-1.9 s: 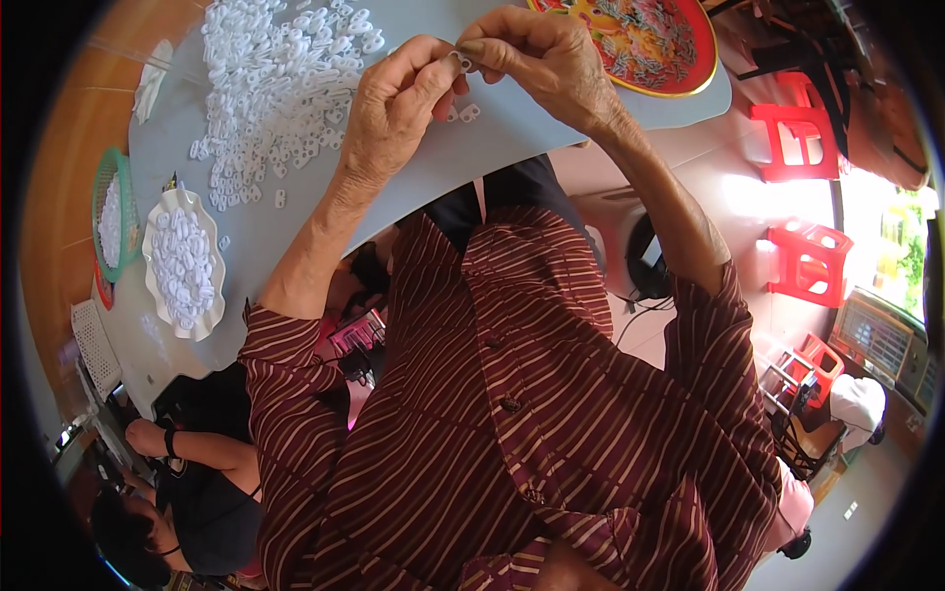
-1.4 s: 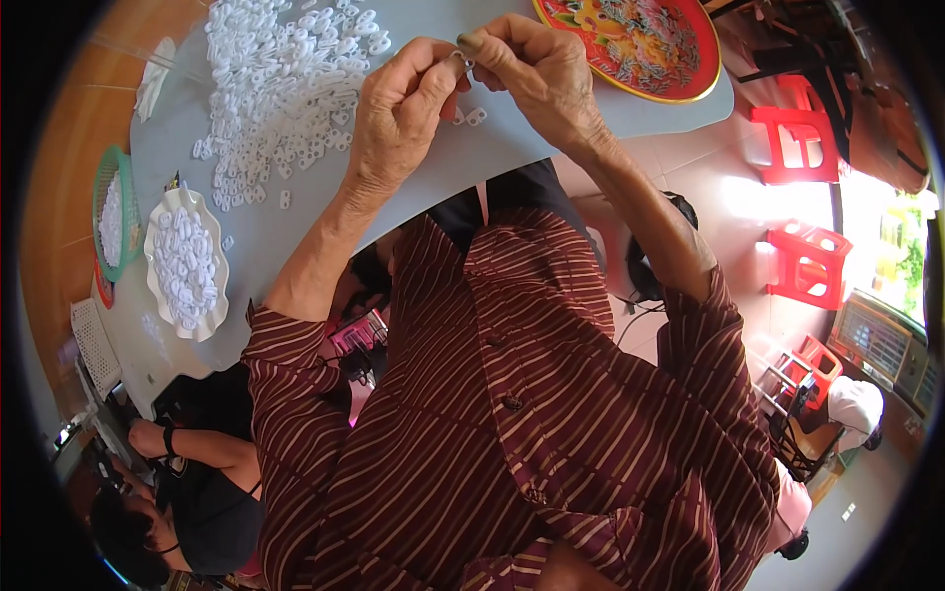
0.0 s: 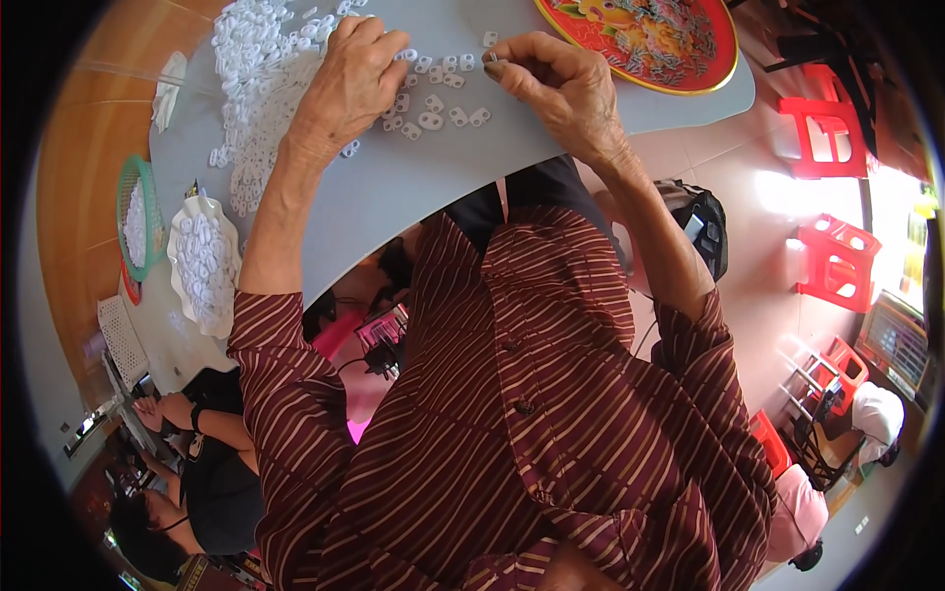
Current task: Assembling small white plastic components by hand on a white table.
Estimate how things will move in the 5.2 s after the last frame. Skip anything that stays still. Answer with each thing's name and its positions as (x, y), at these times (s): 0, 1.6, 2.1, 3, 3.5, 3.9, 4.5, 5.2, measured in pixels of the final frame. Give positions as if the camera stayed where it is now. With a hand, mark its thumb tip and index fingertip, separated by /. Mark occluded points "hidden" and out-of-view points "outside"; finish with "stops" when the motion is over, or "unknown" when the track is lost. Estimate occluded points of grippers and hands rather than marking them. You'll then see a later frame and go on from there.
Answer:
small white plastic clip: (408, 55) (470, 44) (491, 48) (490, 52) (488, 60) (492, 69) (488, 72) (502, 57)
left hand: (396, 60)/(404, 44) (455, 34)/(467, 25) (482, 40)/(489, 28) (480, 46)/(475, 50) (471, 48)/(468, 52) (478, 57)/(474, 62) (474, 59)/(466, 68) (491, 66)/(484, 82)
right hand: (495, 73)/(493, 60) (494, 66)/(495, 32) (504, 66)/(501, 31) (498, 68)/(491, 40) (480, 87)/(491, 50) (484, 90)/(501, 64) (485, 87)/(488, 66) (507, 64)/(502, 56)

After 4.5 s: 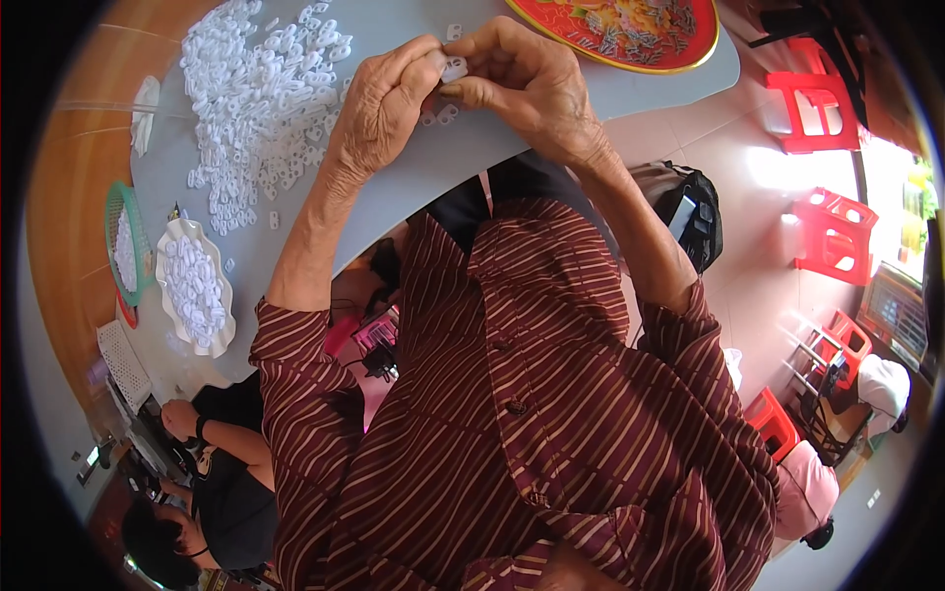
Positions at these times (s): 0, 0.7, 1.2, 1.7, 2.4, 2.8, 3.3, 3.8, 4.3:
small white plastic clip: (453, 69) (465, 52) hidden hidden hidden hidden hidden hidden hidden
small white plastic clip: (455, 65) (468, 49) hidden hidden hidden hidden hidden hidden hidden
pile of white plastic clips: (257, 109) (257, 109) (257, 109) (257, 109) (257, 109) (249, 107) (253, 104) (252, 102) (284, 105)
small metal pin: hidden hidden hidden (460, 28) (468, 36) (474, 66) (465, 72) (459, 71) (464, 57)
left hand: (438, 53)/(432, 63) (457, 59)/(452, 75) (476, 127)/(478, 139) (452, 93)/(451, 98) (411, 50)/(416, 27) (376, 123)/(374, 88) (321, 28)/(316, 11) outside (241, 40)/(231, 30)
right hand: (452, 82)/(454, 58) (473, 55)/(469, 47) outside (476, 33)/(463, 28) (480, 39)/(466, 35) (482, 66)/(469, 62) (475, 69)/(462, 68) (469, 72)/(457, 69) (473, 59)/(460, 55)

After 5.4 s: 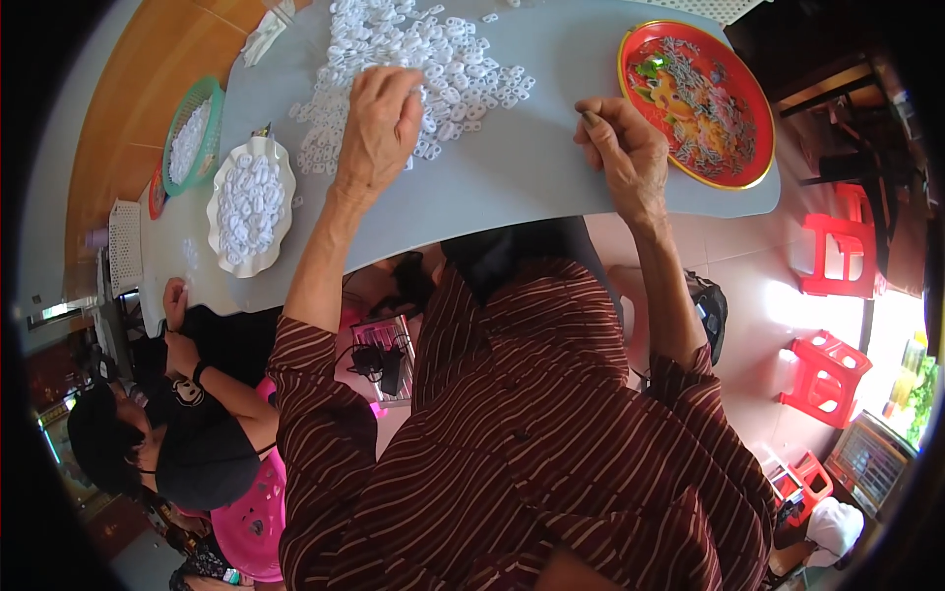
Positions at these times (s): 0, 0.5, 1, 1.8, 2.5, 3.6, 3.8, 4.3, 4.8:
small white plastic clip: (363, 182) (363, 182) (363, 182) (363, 182) (363, 182) (359, 181) (358, 181) (422, 155) (453, 152)
small metal pin: (582, 112) (582, 110) (580, 109) (593, 99) (578, 105) (581, 128) (582, 126) (511, 137) (462, 153)
left hand: (418, 102)/(424, 80) (408, 115)/(425, 101) outside (487, 555)/(488, 542) (466, 173)/(471, 163) (360, 189)/(357, 175) (357, 183)/(353, 172) (417, 158)/(419, 136) (458, 159)/(456, 124)
right hand: (590, 117)/(580, 111) (592, 114)/(582, 108) (588, 116)/(578, 108) (597, 104)/(589, 99) (584, 109)/(576, 105) (585, 131)/(579, 126) (586, 128)/(577, 125) (521, 143)/(510, 134) (476, 156)/(472, 146)

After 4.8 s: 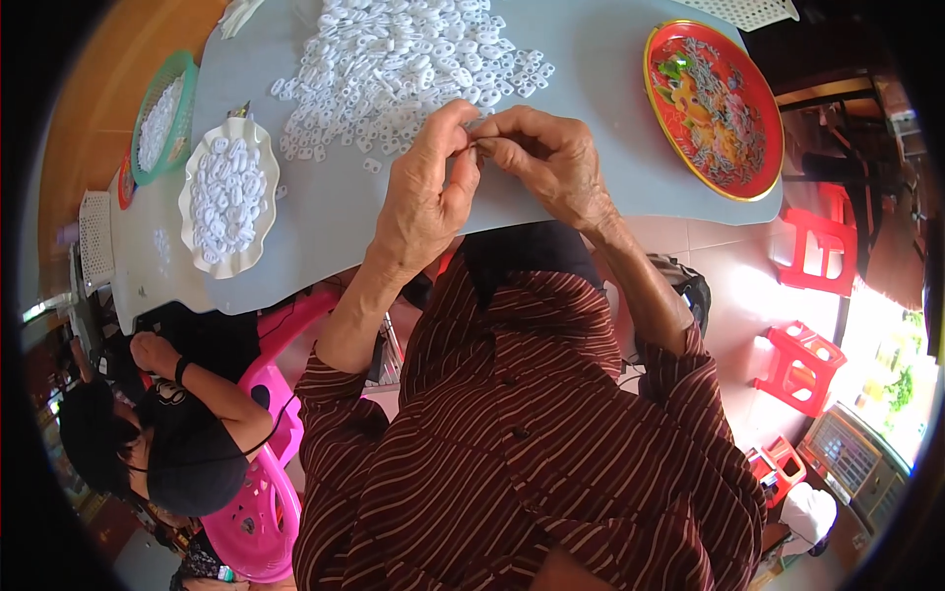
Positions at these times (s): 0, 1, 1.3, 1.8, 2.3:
small white plastic clip: (471, 142) (480, 132) (486, 144) (492, 143) (492, 149)
left hand: (470, 148)/(472, 109) (471, 138)/(464, 149) (477, 142)/(474, 152) stops
right hand: (490, 144)/(484, 132) (499, 138)/(501, 131) (658, 84)/(657, 72) (665, 89)/(659, 77) (668, 82)/(669, 78)

